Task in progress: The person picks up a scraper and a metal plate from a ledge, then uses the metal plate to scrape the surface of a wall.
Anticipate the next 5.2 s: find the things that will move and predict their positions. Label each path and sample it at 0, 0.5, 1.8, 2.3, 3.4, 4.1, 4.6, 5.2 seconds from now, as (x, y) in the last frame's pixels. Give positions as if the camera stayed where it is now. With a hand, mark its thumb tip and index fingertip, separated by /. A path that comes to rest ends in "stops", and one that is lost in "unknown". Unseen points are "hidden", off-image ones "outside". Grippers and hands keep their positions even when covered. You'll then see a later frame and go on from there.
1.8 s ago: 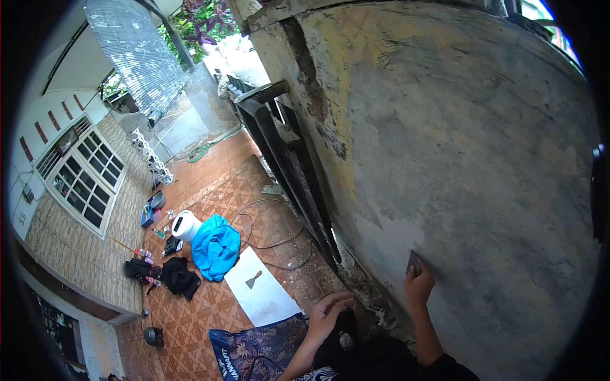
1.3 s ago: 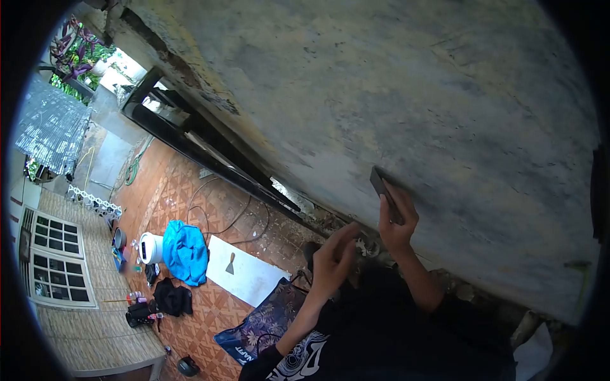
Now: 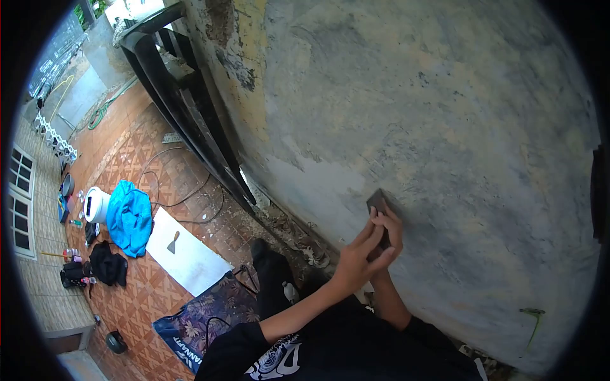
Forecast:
dark rectangular metal plate: (379, 213) (369, 206) (373, 210) (370, 207) (348, 199) (383, 222) (377, 210) (377, 216)
left hand: (389, 247)/(379, 219) (386, 236)/(376, 211) (392, 242)/(385, 214) (393, 241)/(380, 210) (362, 222)/(348, 197) (368, 221)/(374, 217) (362, 208)/(376, 214) (358, 208)/(369, 215)
right hand: (370, 224)/(370, 216) (363, 214)/(369, 206) (371, 218)/(376, 207) (368, 216)/(371, 204) (346, 206)/(346, 195) (390, 229)/(395, 220) (373, 216)/(386, 209) (370, 219)/(379, 216)

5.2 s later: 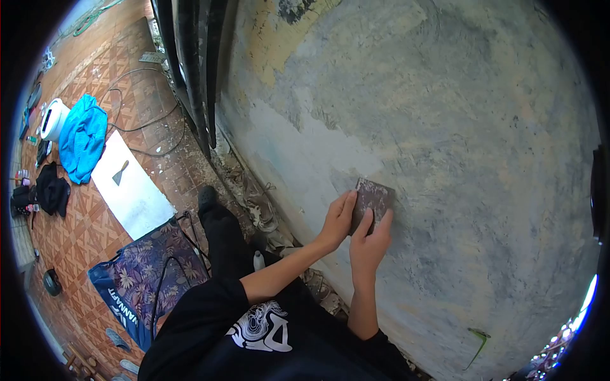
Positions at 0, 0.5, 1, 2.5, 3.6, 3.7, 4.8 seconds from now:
dark rectangular metal plate: (372, 207) (373, 202) (367, 200) (370, 198) (381, 196) (379, 200) (379, 193)
left hand: (352, 191)/(359, 201) (354, 191)/(365, 198) (348, 186)/(356, 196) (353, 189)/(364, 196) (363, 190)/(377, 199) (361, 191)/(372, 200) (364, 189)/(377, 198)
right hand: (369, 209)/(376, 208) (371, 209)/(381, 204) (368, 204)/(374, 203) (374, 203)/(378, 203) (380, 196)/(384, 206) (381, 200)/(382, 211) (381, 194)/(383, 205)

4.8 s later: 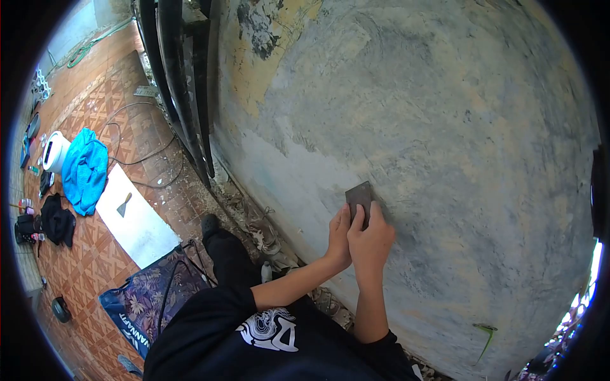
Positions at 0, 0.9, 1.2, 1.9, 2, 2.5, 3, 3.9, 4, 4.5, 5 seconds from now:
dark rectangular metal plate: (360, 205) (358, 209) (366, 211) (366, 210) (362, 203) (360, 218) (348, 256) (375, 210) (358, 197) (367, 210) (365, 207)
left hand: (346, 203)/(361, 210) (339, 202)/(352, 210) (350, 211)/(365, 215) (349, 211)/(364, 215) (348, 205)/(364, 208) (339, 206)/(348, 216) (335, 252)/(341, 253) (269, 182)/(273, 179) (264, 177)/(268, 176) (236, 152)/(239, 151) (243, 155)/(246, 157)
right hand: (361, 205)/(365, 216) (358, 209)/(361, 220) (367, 212)/(373, 226) (367, 211)/(373, 227) (364, 205)/(371, 219) (361, 222)/(364, 235) (352, 260)/(359, 247) (376, 211)/(381, 203) (357, 205)/(362, 195) (367, 214)/(370, 211) (364, 211)/(367, 211)

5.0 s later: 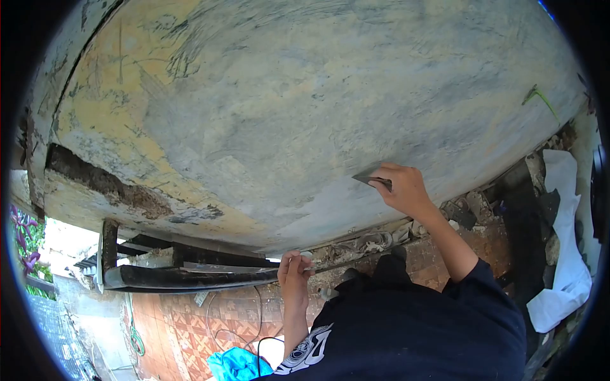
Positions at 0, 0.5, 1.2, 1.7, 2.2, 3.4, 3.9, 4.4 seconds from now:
dark rectangular metal plate: (373, 180) (373, 181) (364, 177) (354, 179) (347, 185) (345, 199) (347, 211) (340, 209)
left hand: (295, 257)/(297, 255) (286, 261)/(289, 258) (277, 265)/(281, 261) (276, 274)/(279, 270) (274, 280)/(277, 276) (273, 285)/(276, 281) (274, 288)/(277, 283) (270, 292)/(273, 288)
right hand: (376, 182)/(377, 180) (377, 181)/(377, 174) (362, 180)/(356, 176) (352, 183)/(348, 178) (351, 184)/(344, 180) (348, 200)/(343, 195) (353, 211)/(347, 207) (347, 211)/(338, 205)

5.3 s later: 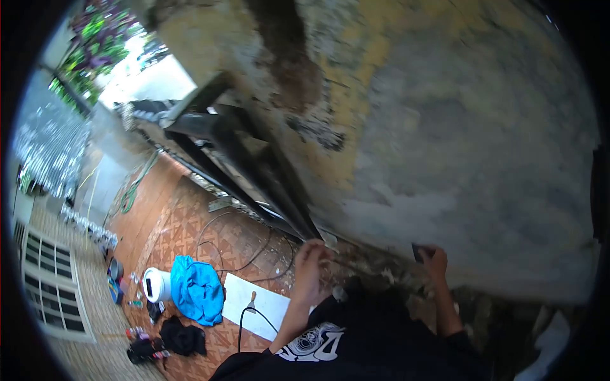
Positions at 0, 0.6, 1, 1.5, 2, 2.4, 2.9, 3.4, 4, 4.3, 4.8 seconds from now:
dark rectangular metal plate: (421, 253) (461, 226) (465, 224) (470, 212) (466, 210) (471, 208) (482, 215) (480, 220) (474, 213) (463, 209) (469, 210)
left hand: (320, 247)/(322, 244) (331, 245)/(332, 242) (327, 247)/(327, 244) (333, 246)/(333, 243) (328, 240)/(333, 239) (327, 234)/(332, 234) (344, 238)/(346, 237) (340, 241)/(340, 238) (342, 242)/(342, 240) (336, 243)/(336, 241) (334, 244)/(334, 242)
right hand: (419, 250)/(426, 248) (459, 226)/(462, 221) (463, 223)/(465, 220) (470, 212)/(472, 208) (463, 207)/(463, 203) (471, 207)/(471, 201) (482, 210)/(484, 205) (474, 215)/(477, 209) (475, 213)/(478, 207) (465, 210)/(467, 206) (469, 210)/(472, 205)

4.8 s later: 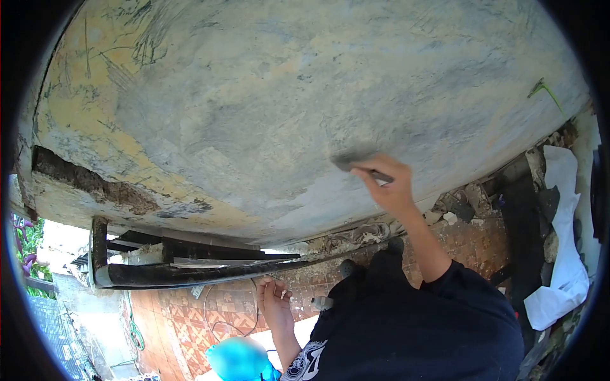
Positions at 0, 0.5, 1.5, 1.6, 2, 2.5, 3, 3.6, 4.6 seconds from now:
dark rectangular metal plate: (362, 170) (367, 169) (372, 161) (365, 168) (375, 160) (377, 163) (382, 158) (367, 172) (371, 161)
right hand: (363, 169)/(362, 163) (365, 167)/(365, 161) (368, 164)/(370, 161) (366, 163)/(370, 161) (370, 161)/(371, 157) (376, 161)/(376, 159) (380, 158)/(380, 152) (368, 170)/(368, 165) (367, 165)/(366, 159)

